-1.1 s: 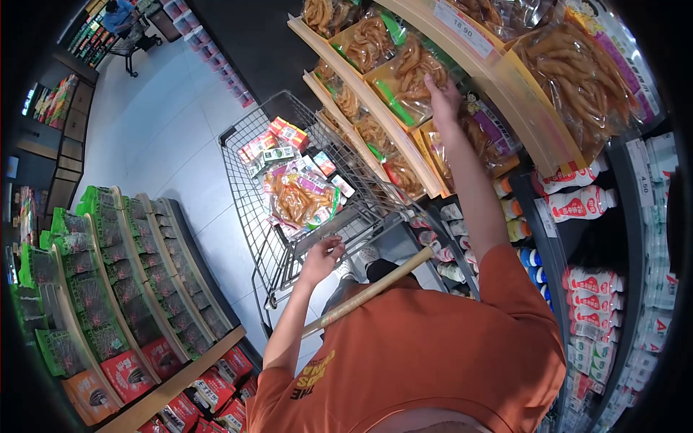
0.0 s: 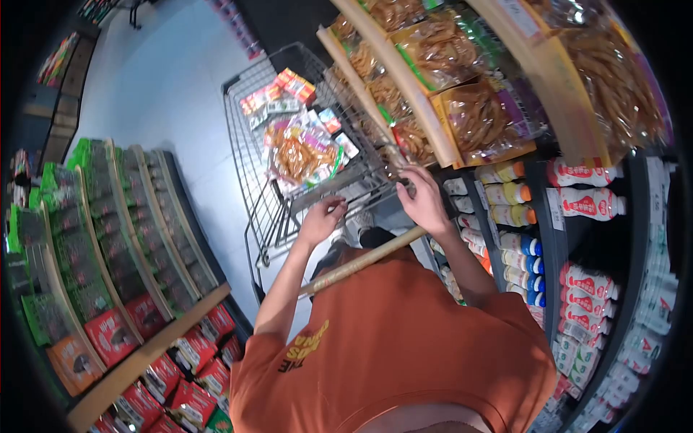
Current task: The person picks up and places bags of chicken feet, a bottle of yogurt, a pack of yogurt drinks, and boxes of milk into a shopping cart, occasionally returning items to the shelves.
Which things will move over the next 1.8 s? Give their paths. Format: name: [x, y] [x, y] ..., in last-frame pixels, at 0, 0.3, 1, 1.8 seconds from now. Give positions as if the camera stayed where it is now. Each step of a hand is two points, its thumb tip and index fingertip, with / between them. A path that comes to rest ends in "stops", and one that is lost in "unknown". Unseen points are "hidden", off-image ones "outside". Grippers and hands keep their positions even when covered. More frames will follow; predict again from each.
left hand: [345, 206]/[342, 202] [347, 207]/[342, 201] [345, 201]/[343, 192] [296, 173]/[293, 179]
right hand: [401, 185]/[404, 173] [392, 208]/[399, 208] [394, 207]/[401, 214] [391, 210]/[403, 221]

